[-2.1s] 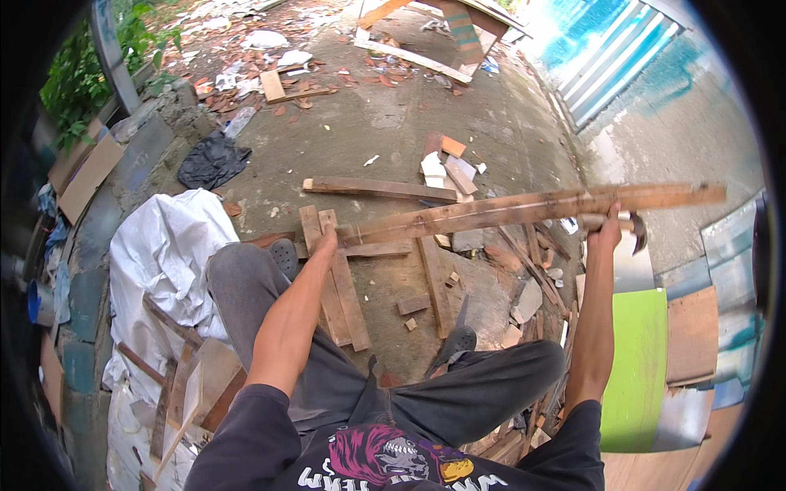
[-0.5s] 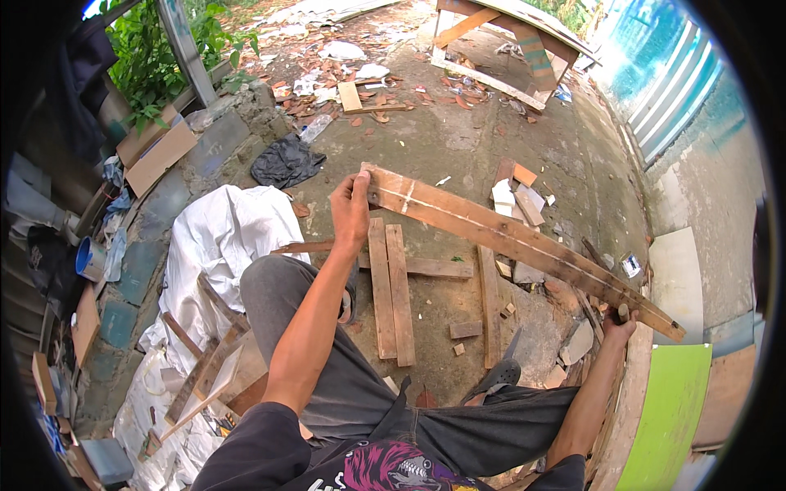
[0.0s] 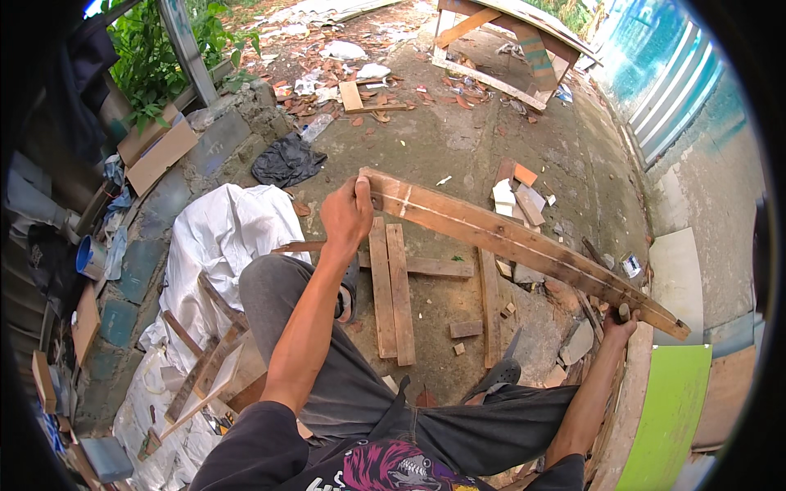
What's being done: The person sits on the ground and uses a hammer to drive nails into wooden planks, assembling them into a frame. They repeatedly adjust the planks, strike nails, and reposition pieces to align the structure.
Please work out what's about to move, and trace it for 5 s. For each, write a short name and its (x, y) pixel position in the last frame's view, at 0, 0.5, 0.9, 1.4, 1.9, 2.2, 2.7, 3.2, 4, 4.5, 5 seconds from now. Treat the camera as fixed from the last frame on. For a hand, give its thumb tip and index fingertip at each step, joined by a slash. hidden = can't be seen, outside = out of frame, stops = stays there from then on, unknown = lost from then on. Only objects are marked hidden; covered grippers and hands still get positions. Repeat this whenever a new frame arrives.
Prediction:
long wooden plank with white paint line: (522, 244) (517, 239) (502, 237) (533, 222) (570, 284) (576, 318) (557, 350) (582, 337) (572, 350) (560, 336) (532, 311)
shorter dark wooden beam with notched ends: (453, 210) (453, 210) (453, 210) (453, 210) (453, 210) (453, 210) (460, 213) (464, 203) (477, 295) (477, 287) (464, 291)
claw hammer with wooden handle: (621, 314) (617, 311) (602, 313) (621, 287) (628, 317) (636, 344) (630, 351) (634, 344) (631, 364) (615, 354) (585, 352)
left hand: (358, 177)/(360, 192) (346, 169)/(365, 184) (345, 162)/(375, 171) (364, 132)/(372, 151) (391, 236)/(381, 235) (428, 225)/(422, 206) (434, 219)/(439, 205) (445, 214)/(451, 197) (452, 299)/(457, 281) (449, 272)/(429, 263) (390, 253)/(381, 262)
right hand: (640, 311)/(631, 299) (632, 309)/(625, 297) (616, 311)/(608, 300) (634, 288)/(625, 276) (642, 312)/(634, 307) (649, 331)/(644, 330) (641, 331)/(634, 332) (639, 326)/(634, 325) (646, 353)/(640, 348) (628, 346)/(621, 339) (600, 337)/(594, 337)

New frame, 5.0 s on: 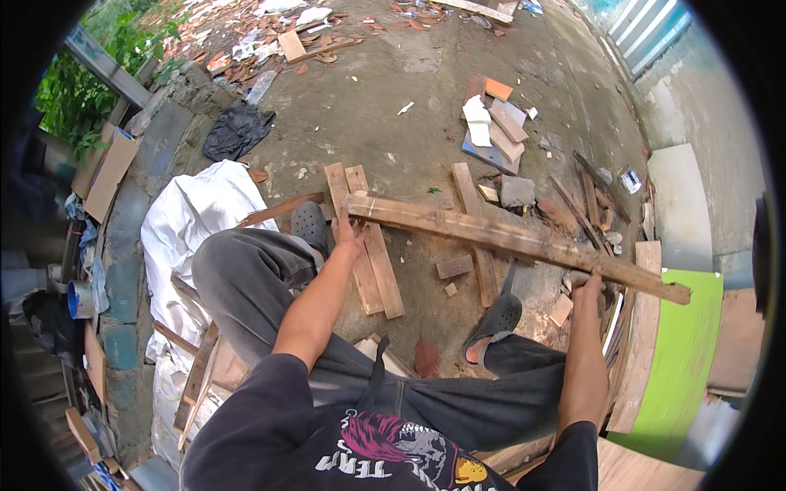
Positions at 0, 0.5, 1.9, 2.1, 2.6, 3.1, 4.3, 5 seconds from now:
long wooden plank with white paint line: (516, 241) (470, 273) (470, 264) (460, 261) (453, 268) (467, 244) (473, 288) (473, 262)
claw hammer with wooden handle: (582, 280) (532, 318) (431, 316) (425, 330) stops
left hand: (346, 203)/(342, 212) (349, 223)/(337, 222) (349, 223)/(346, 225) (346, 227)/(345, 227) (336, 230)/(345, 234) (333, 177)/(352, 174) (344, 215)/(349, 226) (332, 206)/(328, 212)
right hand: (597, 263)/(590, 263) (544, 305)/(537, 303) (433, 325)/(443, 318) (438, 286)/(450, 265) (441, 278)/(451, 257) (468, 267)/(480, 235) (525, 297)/(530, 316) (525, 273)/(516, 277)

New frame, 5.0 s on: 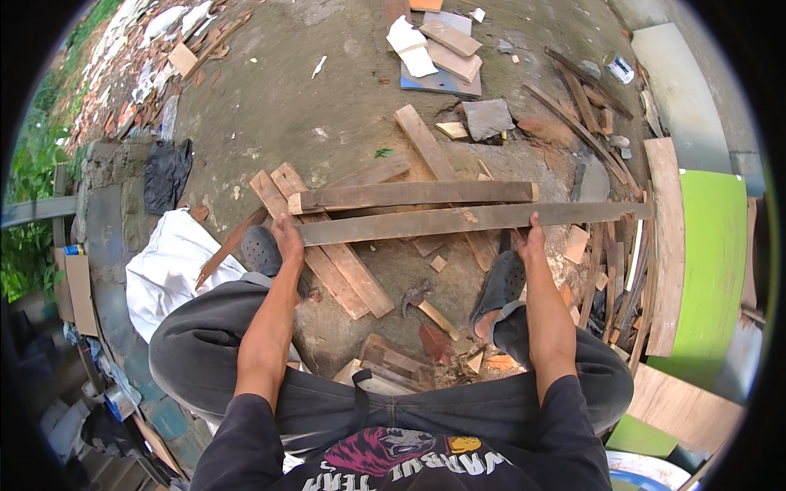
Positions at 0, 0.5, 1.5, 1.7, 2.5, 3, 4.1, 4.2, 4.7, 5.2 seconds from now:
long wooden plank with white paint line: (467, 220) (466, 225) (468, 232) (464, 232) (451, 232) (446, 227) (406, 218) (403, 218) stops
shorter dark wooden beam with notched ends: (415, 193) (415, 193) (415, 193) (415, 193) (413, 204) (408, 203) (351, 190) stops
left hand: (284, 214)/(287, 216) (283, 215)/(288, 214) (314, 211)/(292, 210) (315, 213)/(291, 207) (389, 241)/(407, 194) (388, 244)/(403, 191) (274, 203)/(252, 193) stops
right hand: (535, 213)/(526, 216) (534, 212)/(525, 217) (530, 228)/(520, 228) (529, 220)/(540, 225) (498, 216)/(491, 191) (499, 244)/(480, 194) (437, 195)/(455, 185) (437, 193)/(456, 187) (443, 191)/(463, 189) (439, 192)/(456, 188)

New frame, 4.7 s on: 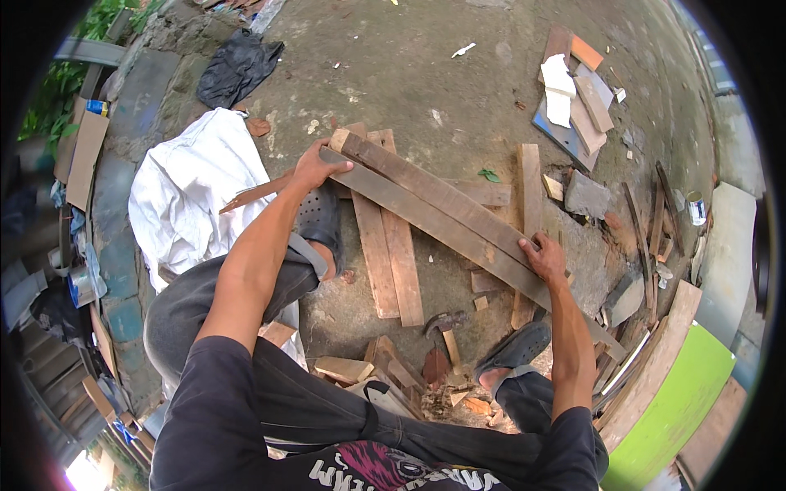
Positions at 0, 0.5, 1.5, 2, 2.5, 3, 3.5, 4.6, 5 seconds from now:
long wooden plank with white paint line: (469, 243) (470, 245) (480, 250) (476, 248) (479, 251) (494, 264) (503, 268) (502, 268) (490, 264)
shorter dark wooden beam with notched ends: (440, 193) (438, 192) (456, 202) (451, 201) (451, 203) (463, 210) (466, 214) (458, 214) (454, 211)
left hand: (352, 166)/(331, 141) (350, 166)/(328, 142) (349, 164)/(328, 147) (346, 164)/(321, 145) (342, 162)/(319, 145) (342, 158)/(328, 117) (464, 217)/(461, 189) (467, 219)/(461, 195) (470, 221)/(463, 196)
right hand: (521, 240)/(536, 245) (517, 239)/(530, 240) (501, 246)/(522, 231) (499, 246)/(517, 230) (499, 246)/(515, 230) (495, 243)/(512, 227) (496, 236)/(504, 229) (555, 265)/(552, 270) (558, 263)/(559, 274)

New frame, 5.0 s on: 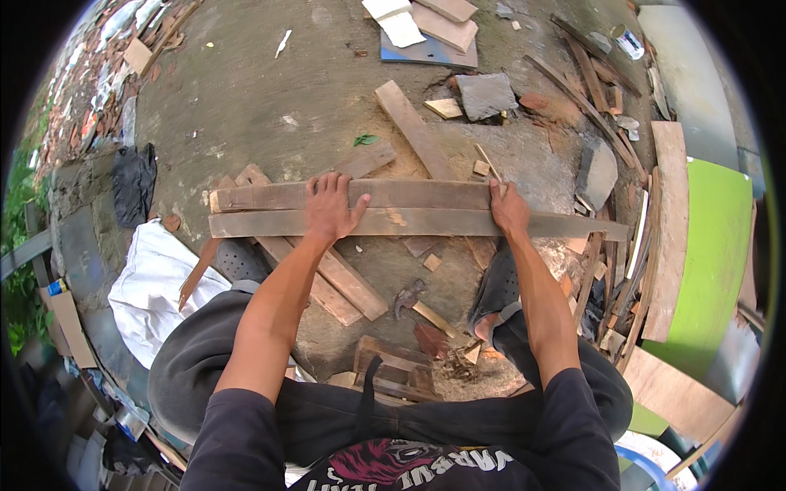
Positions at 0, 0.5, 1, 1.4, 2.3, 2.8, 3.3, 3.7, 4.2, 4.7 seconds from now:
long wooden plank with white paint line: (418, 222) (409, 220) (420, 217) (444, 213) (441, 216) (446, 218) (454, 219) (459, 221) (460, 222) (473, 220)
shorter dark wooden beam with notched ends: (356, 193) (355, 193) (358, 189) (365, 184) (364, 188) (366, 190) (369, 190) (382, 192) (380, 193) (387, 192)
left hand: (368, 196)/(349, 177) (373, 220)/(353, 173) (351, 235)/(356, 174) (343, 227)/(349, 167) (342, 230)/(349, 171) (341, 232)/(347, 172) (348, 234)/(347, 172) (440, 245)/(443, 178) (459, 236)/(479, 188) (458, 235)/(480, 187)
right hand: (495, 180)/(507, 188) (494, 180)/(511, 186) (496, 177)/(509, 179) (469, 212)/(509, 186) (498, 194)/(498, 194) (495, 193)/(493, 195) (497, 190)/(497, 200) (499, 191)/(499, 198) (499, 193)/(498, 201) (535, 245)/(539, 241)

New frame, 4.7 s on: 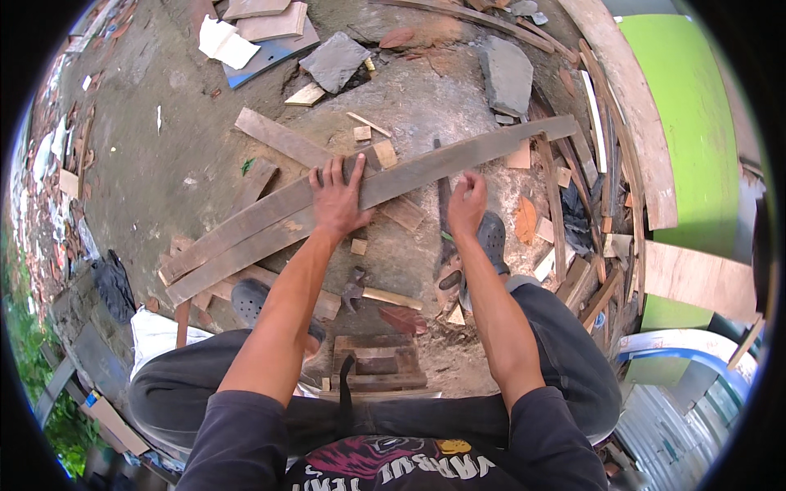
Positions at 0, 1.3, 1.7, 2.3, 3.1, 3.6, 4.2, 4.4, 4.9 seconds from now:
hand saw with wooden handle: (445, 227) (493, 301) (474, 265) (442, 202) (443, 212) (446, 243) (530, 266) (495, 264) (464, 261)
right hand: (460, 181)/(465, 175) (513, 339)/(513, 315) (525, 285)/(530, 263) (493, 196)/(498, 187) (481, 211)/(491, 197) (472, 261)/(483, 246) (518, 291)/(534, 270) (486, 295)/(510, 267) (459, 291)/(466, 271)

